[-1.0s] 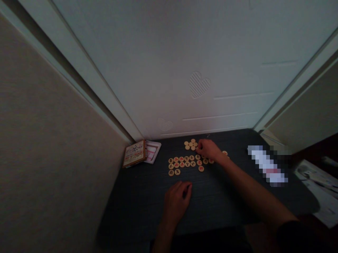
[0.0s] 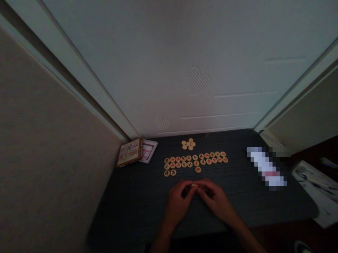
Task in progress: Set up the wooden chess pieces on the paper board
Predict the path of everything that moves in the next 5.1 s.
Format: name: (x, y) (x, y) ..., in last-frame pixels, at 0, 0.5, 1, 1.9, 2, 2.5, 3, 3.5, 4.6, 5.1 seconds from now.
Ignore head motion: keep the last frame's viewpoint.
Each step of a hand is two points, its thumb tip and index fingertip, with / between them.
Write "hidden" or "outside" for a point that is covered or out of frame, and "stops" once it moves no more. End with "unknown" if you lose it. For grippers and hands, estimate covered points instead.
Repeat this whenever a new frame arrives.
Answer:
round wooden chess piece: (194, 186) (194, 185) (195, 184) (195, 186) (194, 185) (182, 178) (183, 176) (179, 172) stops
left hand: (195, 188)/(196, 185) (194, 188)/(196, 183) (192, 186)/(194, 182) (197, 191)/(194, 185) (194, 190)/(192, 185) (183, 183)/(180, 177) (182, 184)/(183, 178) (178, 181)/(180, 172) (183, 187)/(187, 182) (183, 187)/(187, 182)
right hand: (197, 190)/(193, 185) (197, 190)/(193, 187) (195, 189)/(193, 182) (197, 186)/(193, 183) (197, 185)/(193, 183) (197, 188)/(192, 186) (198, 186)/(194, 186) (198, 187)/(193, 186) (191, 145)/(190, 140) (198, 153)/(194, 149)

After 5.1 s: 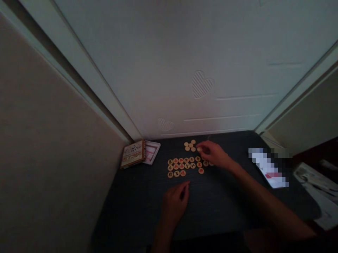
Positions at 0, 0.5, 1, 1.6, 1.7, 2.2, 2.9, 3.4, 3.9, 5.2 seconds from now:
round wooden chess piece: (200, 149) (202, 185) (202, 188) (202, 187) (202, 186) (202, 187) (201, 186) (202, 186) (192, 177) (189, 172)
left hand: (187, 188)/(190, 183) (202, 189)/(202, 182) (201, 189)/(202, 185) (202, 191)/(203, 189) (202, 190)/(204, 189) (201, 188)/(203, 189) (201, 188)/(203, 189) (202, 189)/(203, 189) (187, 189)/(188, 189) (188, 189)/(189, 190)
right hand: (201, 154)/(197, 150) (205, 193)/(202, 188) (204, 194)/(200, 188) (206, 191)/(201, 187) (206, 191)/(201, 186) (203, 194)/(200, 185) (205, 193)/(199, 182) (205, 193)/(199, 182) (195, 182)/(189, 178) (194, 181)/(188, 174)

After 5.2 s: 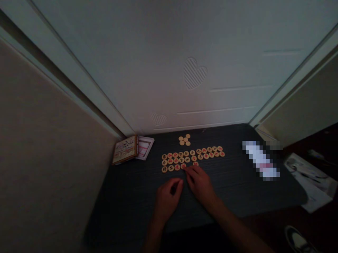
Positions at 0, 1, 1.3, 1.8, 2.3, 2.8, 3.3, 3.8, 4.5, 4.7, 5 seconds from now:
round wooden chess piece: (182, 143) (181, 143) (180, 143) (197, 179) (199, 179) (199, 179) (198, 177) (198, 179) (195, 181) (195, 179) (191, 173)
right hand: (188, 174)/(182, 168) (206, 178)/(201, 176) (207, 179)/(201, 177) (204, 186)/(199, 179) (202, 186)/(198, 180) (203, 185)/(198, 178) (205, 184)/(197, 177) (201, 187)/(198, 178) (199, 187)/(193, 180) (200, 185)/(194, 180) (201, 184)/(196, 180)

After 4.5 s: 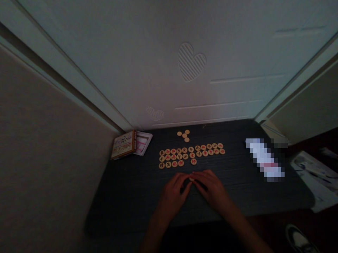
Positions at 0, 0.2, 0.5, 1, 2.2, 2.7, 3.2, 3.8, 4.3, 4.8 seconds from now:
round wooden chess piece: (192, 179) (192, 176) (189, 171) (187, 163) stops
round wooden chess piece: (187, 131) (187, 131) (187, 131) (187, 131) (187, 132) (193, 133) (192, 134) (198, 158) (195, 175) (191, 176)
left hand: (190, 184)/(192, 178) (191, 182)/(193, 177) (186, 177)/(190, 172) (186, 172)/(189, 165) (184, 178)/(187, 177) (184, 178)/(187, 177) (184, 178)/(187, 177) (185, 178)/(187, 177) (187, 177)/(189, 175) (191, 179)/(190, 178)
right hand: (195, 185)/(190, 178) (197, 183)/(191, 177) (198, 182)/(193, 178) (198, 181)/(194, 178) (186, 144)/(181, 132) (194, 134)/(191, 134) (190, 137)/(188, 135) (199, 159)/(195, 158) (194, 178)/(190, 174) (193, 182)/(191, 176)

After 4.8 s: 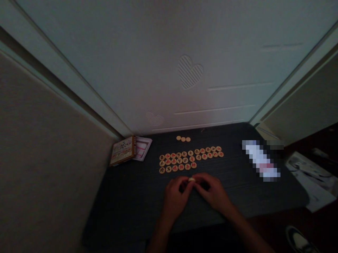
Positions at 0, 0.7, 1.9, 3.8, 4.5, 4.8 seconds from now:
round wooden chess piece: (192, 180) (192, 179) (202, 165) (200, 164) stops
round wooden chess piece: (178, 138) (178, 138) (178, 138) (177, 138) (194, 182) (194, 182)
left hand: (192, 182)/(191, 182) (190, 183)/(192, 182) (191, 183)/(193, 180) (184, 137)/(182, 131) (197, 186)/(200, 179) (197, 185)/(197, 178)
right hand: (194, 185)/(192, 180) (196, 183)/(192, 178) (203, 165)/(203, 166) (210, 173)/(206, 171) (202, 188)/(196, 184) (202, 186)/(196, 182)

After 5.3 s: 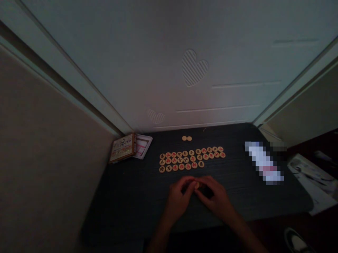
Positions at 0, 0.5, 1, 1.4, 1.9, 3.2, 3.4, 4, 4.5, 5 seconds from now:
round wooden chess piece: (196, 185) (196, 185) (197, 185) (210, 167) (208, 164) stops
round wooden chess piece: (184, 138) (184, 138) (184, 138) (184, 138) (184, 138) (181, 136) (188, 164) (194, 181) (198, 184) (197, 182)
left hand: (195, 184)/(197, 180) (198, 185)/(197, 184) (195, 186)/(198, 183) (195, 185)/(197, 183) (197, 186)/(199, 185) (181, 141)/(184, 136) (186, 160)/(190, 154) (196, 184)/(200, 183) (196, 183)/(200, 188) (198, 184)/(198, 183)
right hand: (198, 191)/(194, 183) (198, 192)/(195, 184) (200, 191)/(195, 183) (209, 171)/(210, 167) (210, 170)/(207, 164) (215, 173)/(211, 165) (215, 177)/(210, 171) (200, 190)/(196, 182) (200, 190)/(196, 179) (201, 190)/(197, 182)

